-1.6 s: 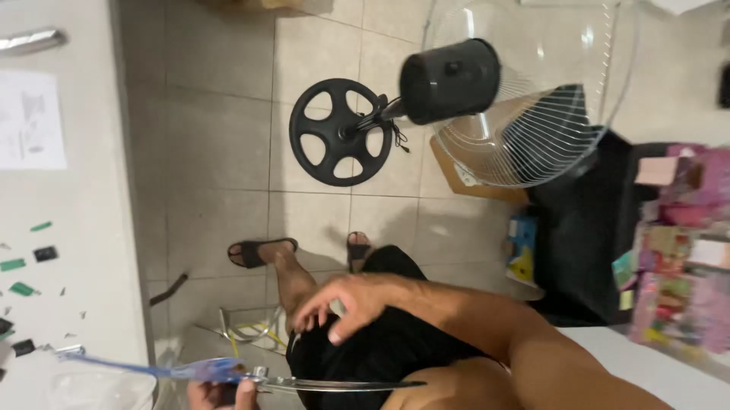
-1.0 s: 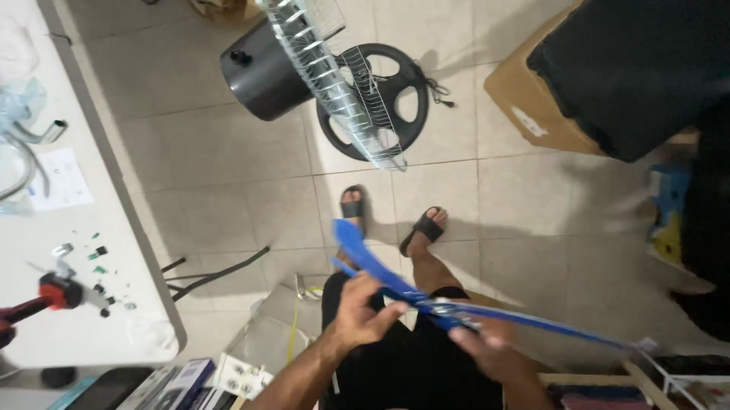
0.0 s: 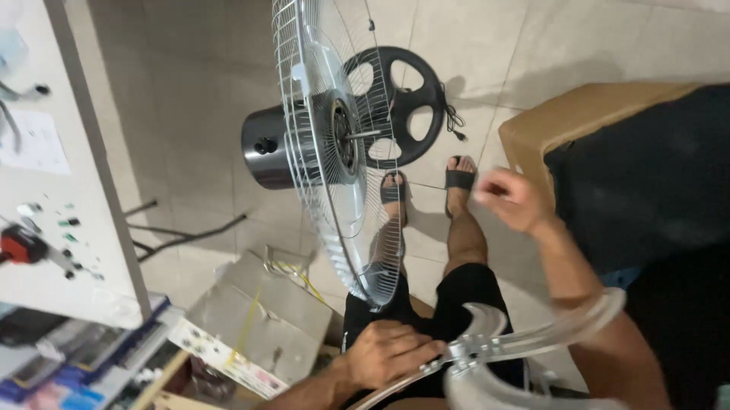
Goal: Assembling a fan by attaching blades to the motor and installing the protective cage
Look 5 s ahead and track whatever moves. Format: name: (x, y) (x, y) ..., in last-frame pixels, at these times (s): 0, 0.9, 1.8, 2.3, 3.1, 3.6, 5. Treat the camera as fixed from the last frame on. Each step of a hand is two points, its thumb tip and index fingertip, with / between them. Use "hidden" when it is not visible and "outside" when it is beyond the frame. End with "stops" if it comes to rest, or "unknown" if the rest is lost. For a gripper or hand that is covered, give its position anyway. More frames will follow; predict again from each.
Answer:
blue and silver fan blade assembly: (465, 355) (466, 328) (460, 327) (459, 324) (479, 202) (469, 169) (390, 129)
left hand: (427, 371)/(444, 346) (439, 352)/(445, 325) (435, 349)/(441, 324) (431, 343)/(438, 321) (481, 244)/(471, 256) (472, 206)/(473, 202) (307, 164)/(265, 123)
right hand: (481, 196)/(486, 198) (377, 140)/(379, 137) (376, 137)/(388, 160) (373, 147)/(376, 137) (556, 168)/(559, 163) (469, 200)/(478, 156) (382, 163)/(380, 115)

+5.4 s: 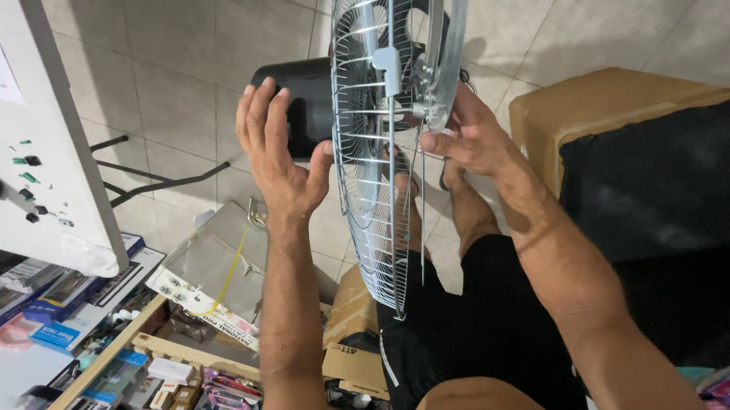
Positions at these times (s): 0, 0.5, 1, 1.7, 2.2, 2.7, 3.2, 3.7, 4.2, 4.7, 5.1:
right hand: (423, 142)/(422, 81) (418, 145)/(420, 97) (417, 147)/(416, 98) (422, 131)/(416, 102) (425, 142)/(433, 92) (419, 147)/(418, 78) (430, 111)/(432, 108) (425, 110)/(422, 94) (420, 108)/(419, 90) (431, 135)/(430, 94) (415, 162)/(428, 70)

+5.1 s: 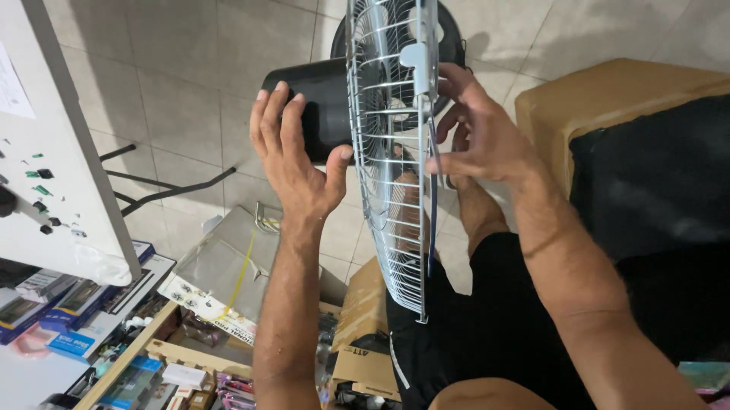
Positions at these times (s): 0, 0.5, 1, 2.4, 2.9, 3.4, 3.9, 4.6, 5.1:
right hand: (427, 160)/(438, 67) (413, 150)/(418, 66) (410, 151)/(428, 70) (443, 110)/(447, 61) (435, 119)/(431, 75) (434, 123)/(429, 72) (428, 118)/(426, 72) (431, 104)/(433, 114) (427, 114)/(436, 125)

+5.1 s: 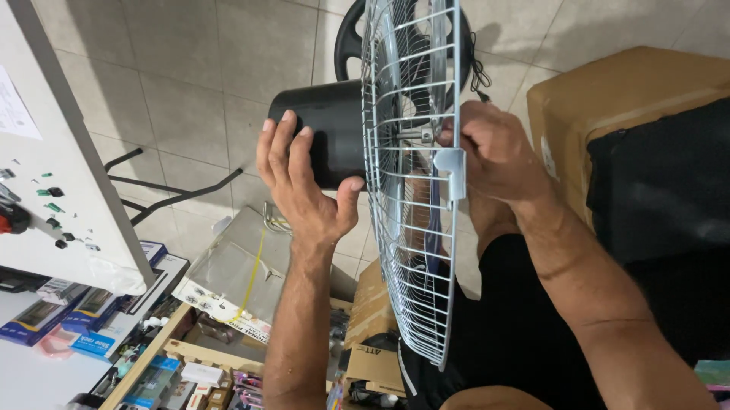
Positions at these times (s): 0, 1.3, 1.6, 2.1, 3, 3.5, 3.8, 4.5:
blue and silver fan blade assembly: (435, 136) (436, 135) (433, 137) (432, 143) (447, 132) (438, 140) (443, 127) (431, 151)
black pedestal fan with wire rear cage: (356, 133) (354, 130) (352, 133) (349, 146) (362, 156) stops
right hand: (438, 137)/(448, 149) (453, 122)/(446, 127) (438, 147)/(446, 115) (421, 170)/(434, 123) (426, 163)/(436, 139) (428, 170)/(443, 127) (442, 145)/(464, 92) (417, 169)/(424, 121)

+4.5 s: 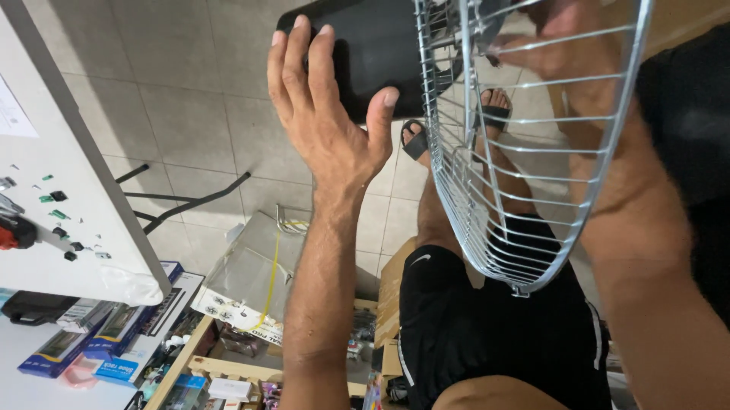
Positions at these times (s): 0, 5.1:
blue and silver fan blade assembly: (479, 30) (492, 37)
black pedestal fan with wire rear cage: (396, 54) (376, 57)
left hand: (388, 94)/(329, 34) outside
right hand: (462, 60)/outside (463, 88)/(479, 37)

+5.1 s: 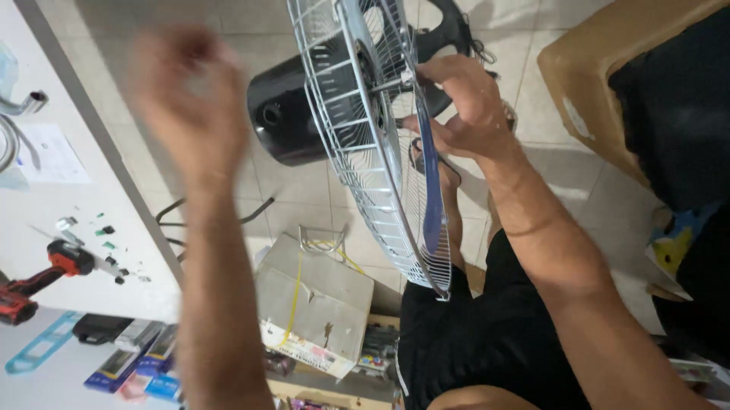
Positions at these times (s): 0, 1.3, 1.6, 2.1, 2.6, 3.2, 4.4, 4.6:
blue and silver fan blade assembly: (413, 80) (407, 65) (411, 66) (414, 66) (424, 72) stops
black pedestal fan with wire rear cage: (328, 102) (334, 93) (332, 94) (332, 93) (329, 92) (326, 102) (356, 80) (356, 80)
left hand: (211, 42)/(202, 48) (257, 76)/(272, 62) (256, 75)/(271, 64) (257, 75)/(273, 64) (249, 84)/(271, 62) (234, 117)/(239, 77) (332, 355)/(329, 339) (296, 376)/(299, 360)
right hand: (404, 120)/(415, 77) (415, 110)/(410, 67) (416, 114)/(421, 66) (422, 128)/(436, 65) (488, 165)/(506, 140) (508, 224)/(513, 204) (539, 220)/(544, 218) (492, 243)/(493, 243)

